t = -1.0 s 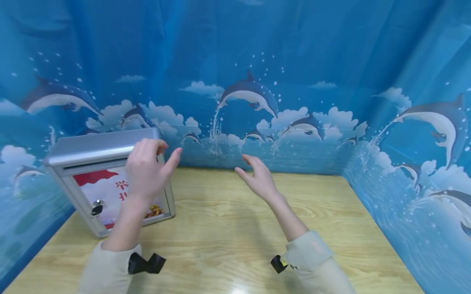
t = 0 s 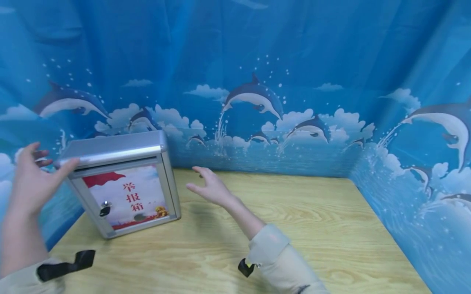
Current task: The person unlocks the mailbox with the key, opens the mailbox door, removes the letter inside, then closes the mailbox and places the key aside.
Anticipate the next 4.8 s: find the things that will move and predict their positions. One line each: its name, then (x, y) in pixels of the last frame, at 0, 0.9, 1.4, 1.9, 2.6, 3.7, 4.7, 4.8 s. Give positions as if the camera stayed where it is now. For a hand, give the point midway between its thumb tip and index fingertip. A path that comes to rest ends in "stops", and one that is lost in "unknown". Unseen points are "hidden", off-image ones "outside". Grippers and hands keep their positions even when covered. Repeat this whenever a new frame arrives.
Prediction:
silver metal mailbox: (121, 185) (121, 185) (122, 185) (121, 185) (122, 186) (133, 179) (175, 165) (179, 164)
black-headed keys: (105, 210) (105, 210) (105, 210) (105, 210) (106, 212) (116, 205) (159, 190) (163, 189)
left hand: (54, 151) (83, 167) (82, 170) unknown
right hand: (189, 175) (170, 187) (167, 188) (166, 186) (164, 182) (175, 177) (213, 166) (216, 166)

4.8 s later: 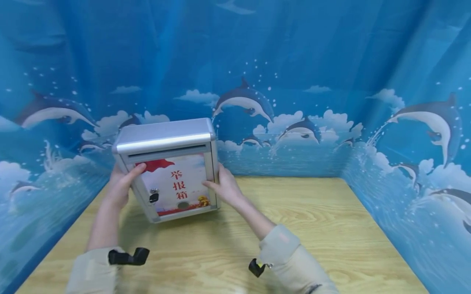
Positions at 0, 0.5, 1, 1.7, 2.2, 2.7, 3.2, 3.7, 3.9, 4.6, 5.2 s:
silver metal mailbox: (170, 171) (188, 170) (204, 170) (223, 171) (234, 171) (242, 172) (246, 175) (250, 176) stops
black-headed keys: (154, 197) (170, 194) (185, 193) (204, 191) (214, 192) (222, 191) (227, 193) (230, 195) stops
left hand: (139, 156) (153, 155) (172, 155) (192, 155) (205, 155) (213, 155) (219, 157) (222, 159) (222, 159) (218, 161) (217, 145)
right hand: (208, 171) (220, 173) (234, 174) (250, 176) (260, 178) (267, 181) (271, 183) (275, 185) (275, 185) (277, 185) (283, 205)

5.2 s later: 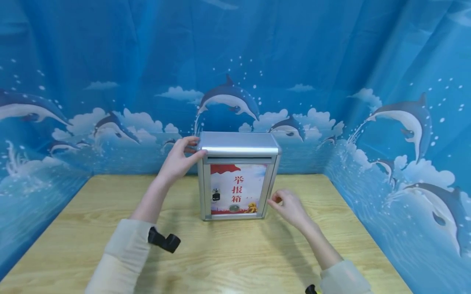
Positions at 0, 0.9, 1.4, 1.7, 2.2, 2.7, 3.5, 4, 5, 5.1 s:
black-headed keys: (216, 196) (216, 196) (216, 195) (216, 196) (217, 195) (217, 195) (217, 196) (217, 196) (223, 209) (225, 212)
left hand: (202, 144) (213, 147) stops
right hand: (269, 203) (232, 210) (217, 199) (214, 198) (215, 200) (215, 200) (216, 199) (213, 197) (218, 213) (220, 215)

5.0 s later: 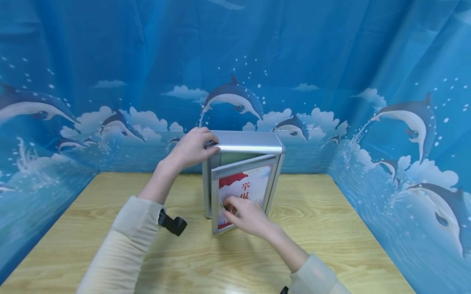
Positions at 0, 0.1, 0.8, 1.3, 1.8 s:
black-headed keys: (227, 207) (229, 209) (246, 225) (257, 232) (271, 236)
right hand: (222, 211) (224, 213) (244, 227) (257, 232) (270, 235)

